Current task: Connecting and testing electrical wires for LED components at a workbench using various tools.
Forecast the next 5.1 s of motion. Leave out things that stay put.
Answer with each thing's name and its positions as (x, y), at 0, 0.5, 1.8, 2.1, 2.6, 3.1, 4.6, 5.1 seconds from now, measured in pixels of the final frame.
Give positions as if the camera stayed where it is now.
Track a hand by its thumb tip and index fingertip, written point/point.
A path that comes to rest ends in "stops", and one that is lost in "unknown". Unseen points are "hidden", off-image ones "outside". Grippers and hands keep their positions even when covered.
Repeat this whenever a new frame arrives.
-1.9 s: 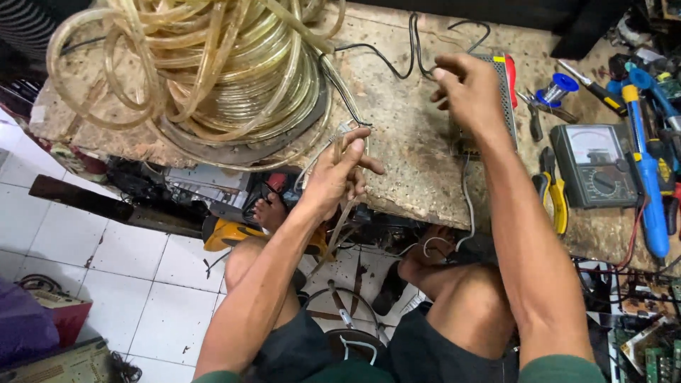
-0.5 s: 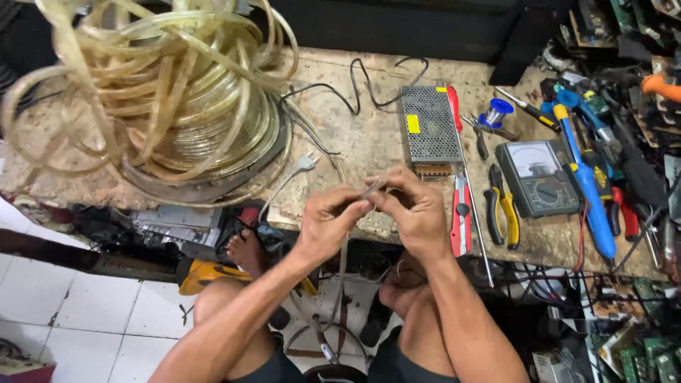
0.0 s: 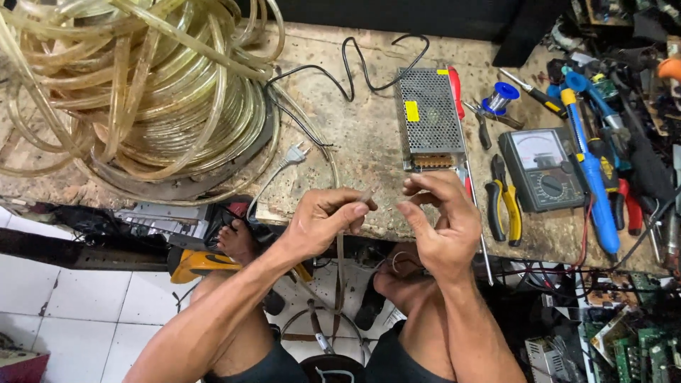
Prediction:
clear LED rope light strip: (360, 204) (365, 200) (364, 204) (365, 205) (366, 198) (384, 197) (380, 188) (378, 189)
left hand: (365, 207)/(377, 205) (364, 209)/(375, 203) (363, 214)/(372, 208) (364, 215)/(373, 209) (354, 206)/(374, 201) (353, 213)/(365, 208) (351, 205)/(364, 205) (355, 204)/(364, 201)
right hand: (399, 200)/(413, 174) (387, 191)/(386, 175) (391, 193)/(395, 187) (393, 194)/(398, 192) (388, 200)/(384, 180) (435, 173)/(430, 161) (426, 159)/(427, 157) (424, 158)/(423, 154)

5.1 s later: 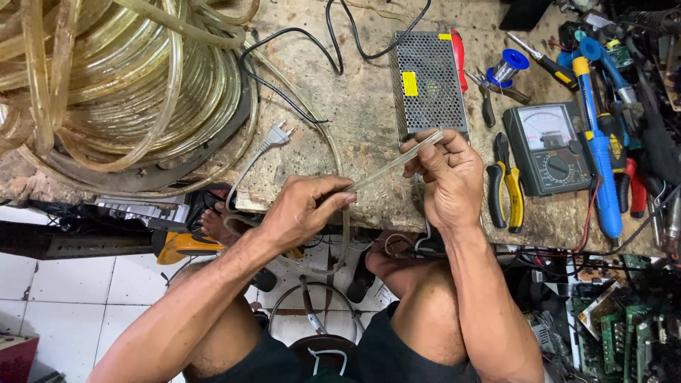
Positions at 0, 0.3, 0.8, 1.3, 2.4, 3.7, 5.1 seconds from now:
clear LED rope light strip: (372, 177) (373, 176) (370, 181) (367, 181) (361, 190) (354, 189) (354, 188)
left hand: (347, 194)/(357, 190) (348, 196)/(356, 188) (343, 203)/(351, 200) (349, 198)/(351, 198) (335, 206)/(338, 209) (332, 203)/(334, 201) (332, 203)/(334, 201)
right hand: (426, 142)/(424, 136) (423, 145)/(418, 134) (432, 146)/(429, 132) (435, 143)/(430, 129) (441, 152)/(432, 143) stops

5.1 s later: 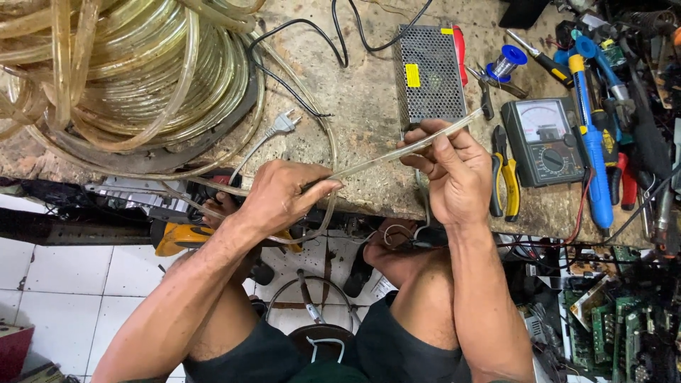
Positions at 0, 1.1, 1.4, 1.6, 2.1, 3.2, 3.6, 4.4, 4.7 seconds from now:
clear LED rope light strip: (360, 167) (360, 169) (358, 173) (377, 177) (355, 202) (327, 222) stops
black two-core wire: (335, 51) (335, 51) (335, 51) (335, 51) (335, 51) (335, 51) (335, 51) (330, 66) (333, 80)
left hand: (337, 183)/(338, 183) (334, 183)/(334, 182) (338, 189)/(339, 181) (347, 187)/(348, 160) (362, 194)/(369, 176) (343, 185)/(350, 170) (307, 151)/(306, 145) (325, 149)/(325, 142) (347, 144)/(346, 157)
right hand: (441, 136)/(428, 125) (439, 139)/(436, 120) (432, 142)/(428, 127) (399, 158)/(399, 143) (352, 200)/(348, 188) (401, 177)/(395, 172) (366, 154)/(366, 147) (330, 139)/(330, 142) (356, 143)/(353, 141)

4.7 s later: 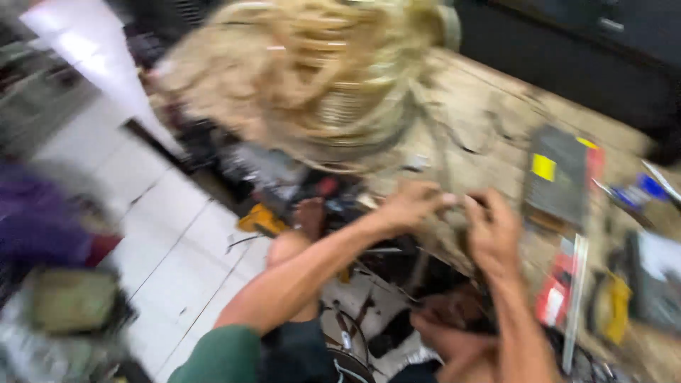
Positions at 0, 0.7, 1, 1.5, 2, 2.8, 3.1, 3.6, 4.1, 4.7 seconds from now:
black two-core wire: (468, 144) (502, 214) (473, 173) (475, 185) (474, 186) (479, 192) (481, 188) (488, 190) (493, 195) (479, 182)
left hand: (460, 196)/(451, 208) (466, 340)/(442, 334) (449, 218)/(439, 238) (449, 222)/(462, 215) (448, 219)/(454, 226) (466, 230)/(468, 241) (469, 234)/(467, 244) (494, 219)/(486, 216) (470, 202)/(476, 201) (465, 210)/(468, 209)
right hand: (468, 198)/(465, 195) outside/(680, 199) (501, 244)/(499, 247) (471, 225)/(468, 222) (464, 216)/(458, 211) (499, 208)/(494, 217) (509, 194)/(500, 205) (491, 210)/(487, 214) (487, 227)/(487, 224) (481, 223)/(482, 223)

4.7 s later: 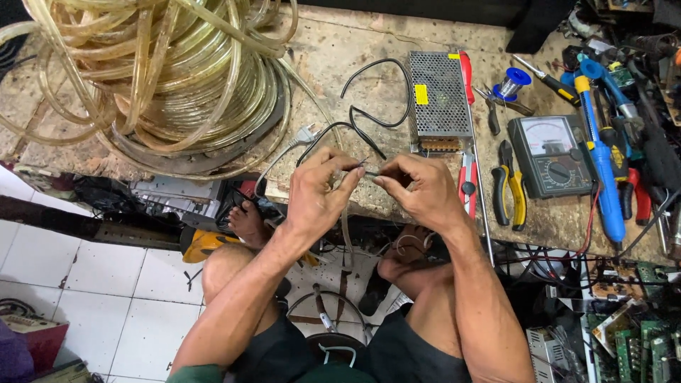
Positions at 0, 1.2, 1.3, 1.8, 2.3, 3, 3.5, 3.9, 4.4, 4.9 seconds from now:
black two-core wire: (362, 135) (357, 130) (355, 129) (350, 119) (350, 121) (350, 127) (351, 132) (357, 132) (319, 87) (347, 125)
yellow and black cutting pliers: (508, 179) (508, 176) (524, 173) (395, 185) (392, 185) (406, 191) (397, 143) (420, 155) (401, 155) (429, 148)
left hand: (359, 168)/(362, 166) (356, 175)/(357, 170) (354, 173)/(355, 168) (349, 166)/(348, 161) (357, 172)/(356, 167) (347, 186)/(349, 185) (316, 162)/(325, 153) (343, 125)/(327, 122) (325, 121)/(316, 111) (359, 180)/(366, 178)
right hand: (379, 175)/(379, 175) (505, 186)/(520, 192) (516, 188)/(524, 192) (386, 200)/(394, 196) (380, 203)/(387, 195) (387, 206)/(399, 225) (378, 158)/(383, 161) (398, 167)/(404, 181) (384, 172)/(386, 179) (412, 156)/(409, 162)

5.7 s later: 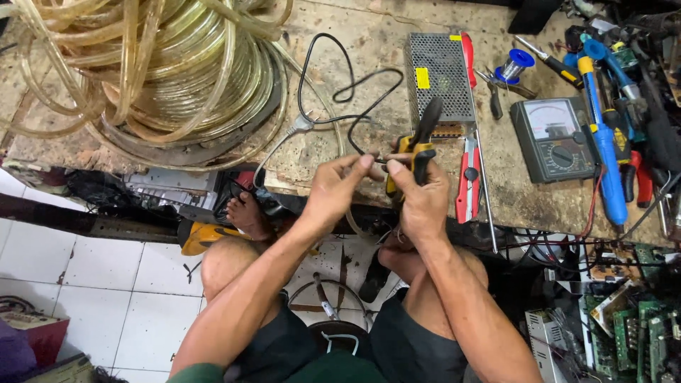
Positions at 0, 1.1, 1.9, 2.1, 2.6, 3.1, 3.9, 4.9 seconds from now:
black two-core wire: (346, 112) (363, 78) (371, 74) stops
yellow and black cutting pliers: (417, 149) (388, 202) (377, 201) (377, 201) (378, 202) (377, 205) (376, 202) (378, 190)
left hand: (373, 157)/(381, 165) (355, 124)/(358, 134) (354, 136)/(361, 148) (355, 138)/(361, 149) (361, 137)/(365, 148) (361, 139)/(365, 149) (361, 138)/(362, 152) (352, 137)/(358, 147)
right hand: (388, 162)/(394, 156) (383, 209)/(375, 207) (373, 208)/(360, 205) (371, 208)/(360, 208) (374, 208)/(365, 211) (362, 203)/(357, 219) (362, 202)/(356, 214) (363, 204)/(379, 208)

